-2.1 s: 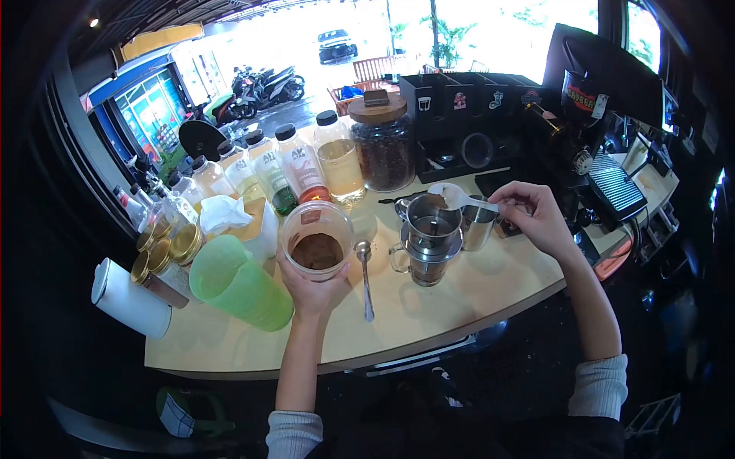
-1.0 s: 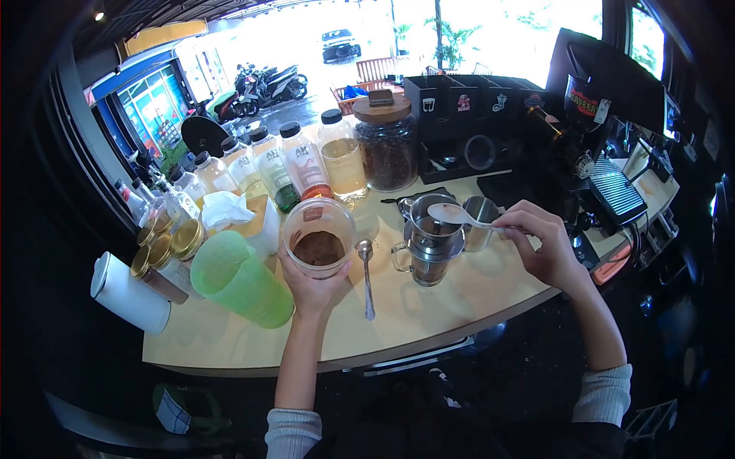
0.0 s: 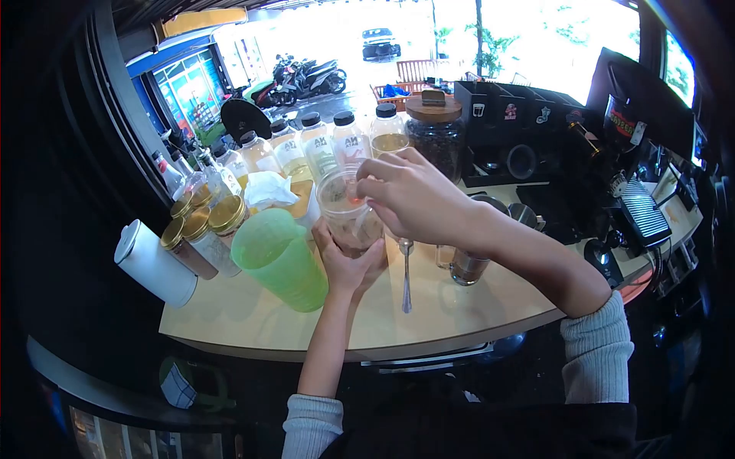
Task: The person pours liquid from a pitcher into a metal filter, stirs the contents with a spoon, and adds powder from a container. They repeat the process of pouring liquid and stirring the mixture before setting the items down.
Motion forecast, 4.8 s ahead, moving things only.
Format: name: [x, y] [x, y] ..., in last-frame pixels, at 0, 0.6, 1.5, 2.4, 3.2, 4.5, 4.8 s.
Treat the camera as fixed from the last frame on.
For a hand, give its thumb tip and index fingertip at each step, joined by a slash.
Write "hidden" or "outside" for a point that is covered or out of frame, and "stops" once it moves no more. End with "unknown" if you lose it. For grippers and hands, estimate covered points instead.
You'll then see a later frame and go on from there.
clear plastic container of brown powder: [350, 215] [370, 206] stops
small steel pitcher: [488, 208] [488, 208] [535, 217] [538, 171] [543, 171] [543, 172] [535, 168]
left hand: [378, 241]/[332, 213] [395, 247]/[353, 214] [469, 267]/[449, 212] [473, 267]/[459, 215] [472, 268]/[456, 214] stops
right hand: [377, 206]/[369, 198] [537, 193]/[534, 180] [549, 215]/[549, 222] [532, 160]/[543, 162] [533, 161]/[545, 160] [529, 161]/[543, 159] [522, 157]/[535, 155]

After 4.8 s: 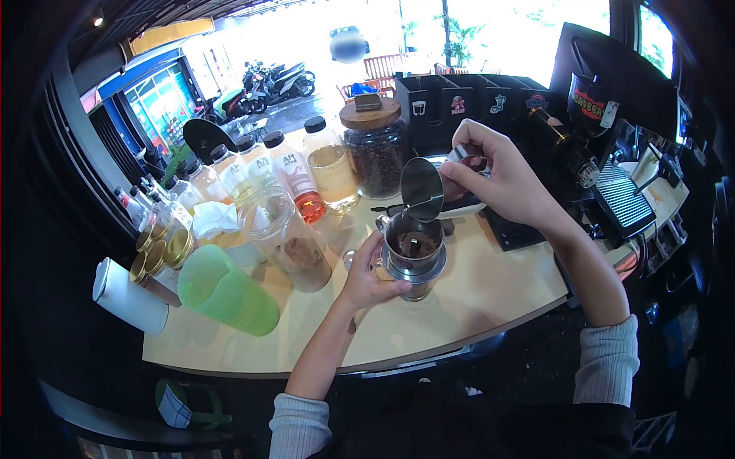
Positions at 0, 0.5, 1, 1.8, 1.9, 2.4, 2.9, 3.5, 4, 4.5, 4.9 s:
long metal spoon: [349, 259] [349, 259] [352, 292] [352, 274] [367, 265] [477, 241] [448, 247] [451, 252] [455, 234] [462, 243] [468, 252]
small steel pitcher: [440, 188] [461, 187] [491, 226] [479, 252] [492, 244] stops
metal drip coffee filter: [413, 244] [414, 244] [415, 246] [415, 246] [415, 246] [415, 246] [413, 241] [415, 234] [419, 231] stops
left hand: [409, 288]/[390, 227] [407, 288]/[388, 225] [354, 267]/[345, 269] [345, 258]/[342, 261] [360, 248]/[355, 252] [401, 235]/[386, 221] [432, 265]/[401, 214] [435, 261]/[405, 207] [437, 260]/[409, 200] [433, 262]/[421, 198] [428, 264]/[424, 200]
right hand: [443, 168]/[463, 161] [468, 164]/[487, 163] [503, 204]/[511, 212] [492, 235]/[496, 219] [484, 255]/[487, 212] [506, 252]/[506, 243] [452, 264]/[452, 247] [468, 268]/[462, 247] [478, 266]/[475, 254] [482, 284]/[481, 275] [493, 276]/[491, 266]

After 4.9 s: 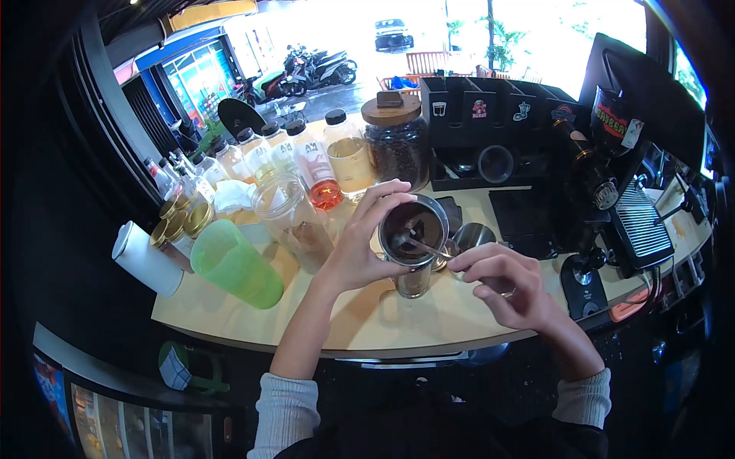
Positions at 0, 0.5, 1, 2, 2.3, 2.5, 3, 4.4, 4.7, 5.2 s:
long metal spoon: [449, 257] [461, 245] [454, 236] [428, 256] [430, 258] [422, 255] [426, 252] [426, 252] [434, 252] [449, 250]
right hand: [470, 284]/[468, 274] [498, 240]/[484, 236] [490, 203]/[472, 215] [452, 299]/[438, 284] [451, 304]/[436, 288] [443, 304]/[431, 288] [441, 302]/[434, 287] [439, 317]/[437, 301] [446, 308]/[446, 287] [473, 266]/[469, 263]

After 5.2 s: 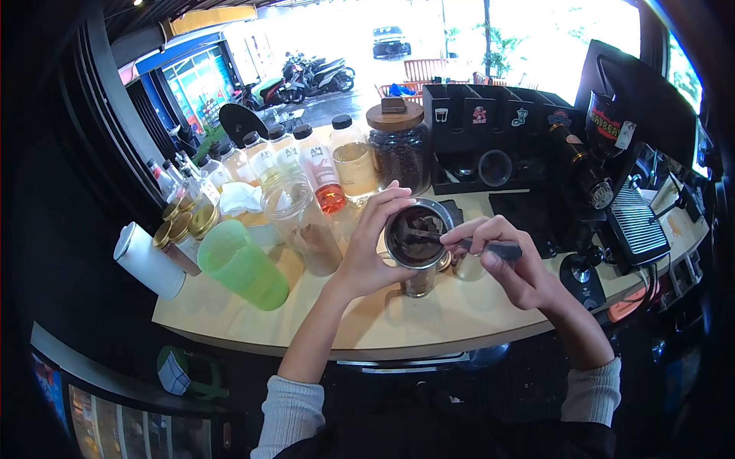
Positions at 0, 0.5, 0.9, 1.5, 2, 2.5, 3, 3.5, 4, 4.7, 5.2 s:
long metal spoon: [459, 242] [461, 225] [458, 233] [445, 217] [383, 190] [362, 189] [364, 189] [364, 186] [367, 186] [359, 190] [348, 209]
small steel pitcher: [469, 259] [469, 259] [469, 259] [469, 259] [469, 259] [478, 249] [471, 188] [449, 180] stops
left hand: [422, 266]/[414, 204] [423, 264]/[410, 200] [427, 263]/[413, 200] [422, 248]/[411, 196] [393, 201]/[394, 196] [372, 194]/[374, 182] [375, 193]/[377, 177] [375, 188]/[377, 172] [378, 186]/[381, 173] [372, 191]/[370, 187] [362, 212]/[369, 208]
right hand: [482, 256]/[477, 254] [488, 223]/[469, 222] [473, 235]/[460, 230] [442, 221]/[445, 214] [494, 219]/[491, 209] [502, 243]/[502, 250] [496, 167]/[502, 177] [457, 155]/[468, 159] [448, 160]/[469, 157] [457, 160]/[475, 159] [455, 158]/[475, 156]

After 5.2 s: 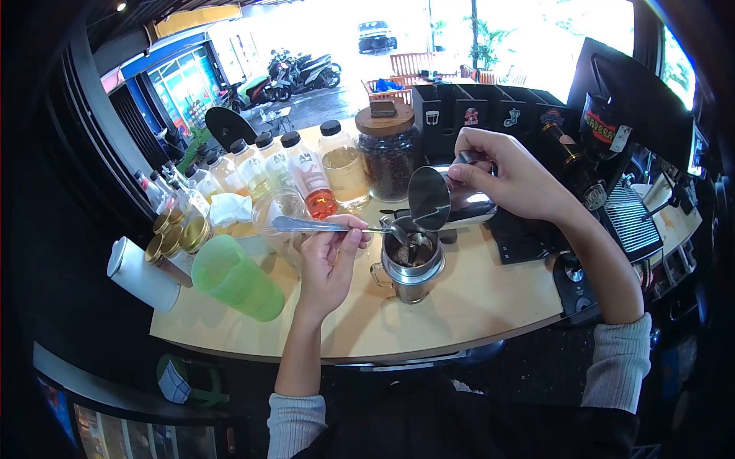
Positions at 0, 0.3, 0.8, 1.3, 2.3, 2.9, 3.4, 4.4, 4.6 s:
long metal spoon: [342, 227] [340, 234] [333, 236] [329, 244] [334, 244] [332, 247] [333, 245] [358, 241] [363, 241]
small steel pitcher: [448, 197] [437, 201] [448, 211] [435, 208] [447, 206] [446, 195] [468, 205] [469, 246] [464, 249]
left hand: [356, 231]/[362, 225] [355, 236]/[363, 230] [348, 238]/[354, 229] [344, 243]/[350, 235] [350, 245]/[355, 236] [350, 246]/[354, 244] [350, 246]/[356, 238] [375, 237]/[375, 235] [377, 239]/[377, 235]
right hand: [451, 174]/[471, 171] [440, 176]/[461, 170] [450, 184]/[470, 178] [434, 184]/[457, 178] [450, 179]/[471, 177] [447, 173]/[466, 169] [475, 178]/[496, 180] [493, 228]/[492, 237] [489, 240]/[491, 241]

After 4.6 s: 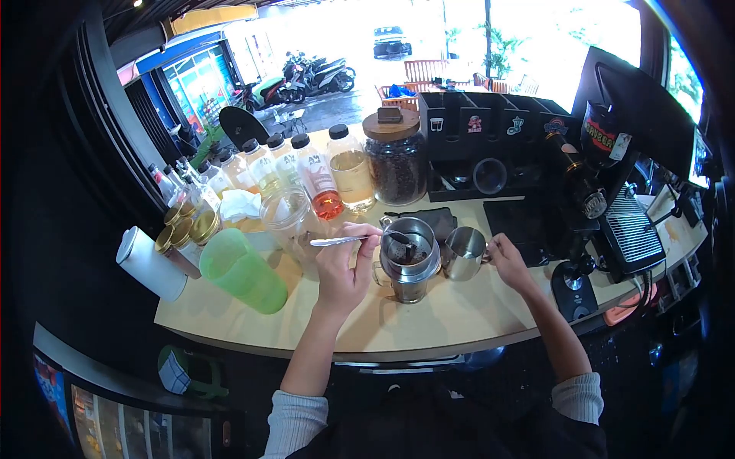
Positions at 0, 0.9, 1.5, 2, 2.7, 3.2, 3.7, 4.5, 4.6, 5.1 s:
long metal spoon: [361, 238] [453, 243] [443, 244] [440, 242] [443, 237] [448, 230] [449, 230] [435, 222] [436, 223] [452, 227]
left hand: [374, 236]/[374, 232] [419, 280]/[394, 214] [419, 268]/[399, 215] [409, 272]/[401, 215] [408, 277]/[403, 220] [412, 277]/[406, 220] [411, 277]/[409, 220] [418, 273]/[412, 219] [419, 270]/[410, 217] [420, 268]/[401, 214]
right hand: [488, 245]/[490, 246] [452, 249]/[443, 234] [457, 254]/[450, 246] [478, 222]/[464, 234] [473, 204]/[461, 222] [472, 196]/[459, 215] [471, 201]/[458, 220] [435, 195]/[439, 204] [431, 201]/[437, 204] [455, 212]/[458, 217]

